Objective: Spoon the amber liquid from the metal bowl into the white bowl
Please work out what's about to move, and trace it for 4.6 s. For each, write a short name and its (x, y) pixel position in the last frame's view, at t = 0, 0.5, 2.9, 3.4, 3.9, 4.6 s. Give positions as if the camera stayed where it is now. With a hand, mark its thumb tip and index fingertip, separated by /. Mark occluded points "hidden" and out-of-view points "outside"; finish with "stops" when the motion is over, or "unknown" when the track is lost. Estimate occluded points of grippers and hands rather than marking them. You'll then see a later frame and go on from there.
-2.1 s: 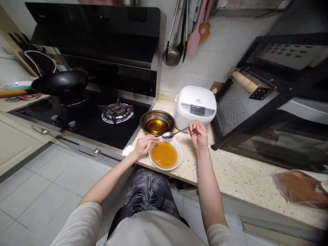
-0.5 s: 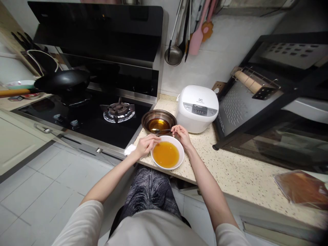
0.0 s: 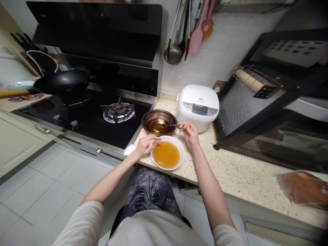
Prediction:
metal spoon: (170, 125) (179, 124) (173, 129) (169, 130) (166, 130) (169, 127)
right hand: (187, 124)/(185, 130) (205, 123)/(201, 130) (185, 124)/(183, 127) (178, 126)/(175, 126) (176, 125)/(172, 127) (179, 122)/(177, 126)

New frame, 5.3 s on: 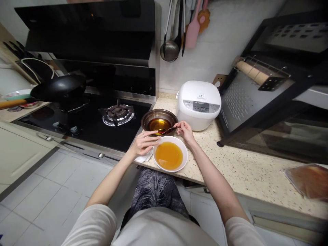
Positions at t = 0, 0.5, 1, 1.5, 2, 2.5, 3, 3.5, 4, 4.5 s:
metal spoon: (169, 129) (169, 130) (168, 130) (168, 130) (169, 128) (167, 130) (171, 127) (178, 128) (178, 136) (179, 134)
right hand: (181, 122)/(179, 127) (181, 123)/(178, 128) (180, 124)/(178, 129) (181, 123)/(179, 129) (180, 124)/(178, 129) (182, 122)/(180, 129) (188, 120)/(187, 126) (196, 120)/(197, 126) (198, 126)/(197, 132) (200, 125)/(197, 131)

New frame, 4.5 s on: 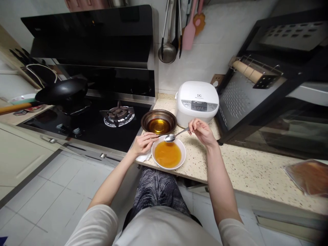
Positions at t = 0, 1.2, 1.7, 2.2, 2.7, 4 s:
metal spoon: (178, 133) (169, 127) (167, 129) (171, 125) (175, 126) (177, 132)
right hand: (198, 123)/(195, 130) (179, 125)/(177, 130) (179, 125)/(178, 130) (186, 121)/(185, 127) (196, 122)/(195, 127) (198, 121)/(196, 127)

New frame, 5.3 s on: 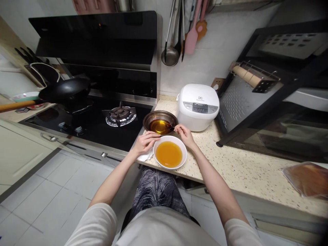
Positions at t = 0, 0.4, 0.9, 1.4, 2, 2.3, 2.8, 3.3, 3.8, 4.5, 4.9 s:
metal spoon: (171, 126) (168, 131) (169, 128) (176, 128) (178, 137) (178, 137) (173, 125) (172, 127) (169, 131) (171, 127) (174, 127)
right hand: (178, 127)/(176, 133) (179, 128)/(178, 134) (184, 125)/(183, 131) (196, 122)/(194, 129) (198, 129)/(197, 136) (199, 127)/(197, 136) (191, 122)/(187, 128) (182, 125)/(179, 131) (181, 126)/(179, 132) (187, 123)/(186, 129) (194, 121)/(193, 128)

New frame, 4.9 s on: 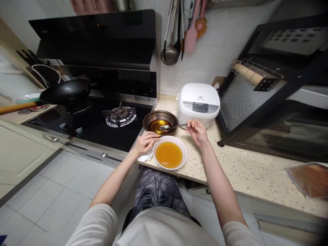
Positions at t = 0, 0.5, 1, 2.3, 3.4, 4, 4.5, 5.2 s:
metal spoon: (174, 127) (176, 135) (179, 138) (173, 127) (169, 129) (173, 127) (177, 132) (178, 136)
right hand: (194, 121)/(193, 128) (196, 125)/(195, 132) (198, 128)/(196, 135) (185, 123)/(183, 129) (183, 124)/(183, 130) (192, 122)/(192, 128) (198, 123)/(197, 130) (199, 126)/(196, 133)

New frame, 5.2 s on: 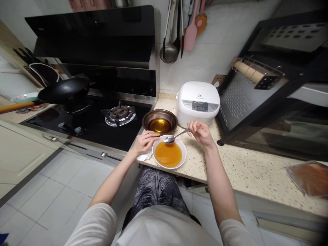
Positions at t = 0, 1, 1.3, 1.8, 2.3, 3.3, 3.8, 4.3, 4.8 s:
metal spoon: (177, 135) (172, 127) (170, 127) (170, 127) (169, 128) (173, 127) (177, 131) (178, 138) (174, 123)
right hand: (198, 125)/(195, 132) (178, 125)/(177, 129) (175, 127)/(172, 128) (176, 126)/(174, 129) (177, 126)/(177, 132) (190, 122)/(189, 131) (200, 123)/(198, 132) (193, 131)/(192, 138) (192, 121)/(189, 127)

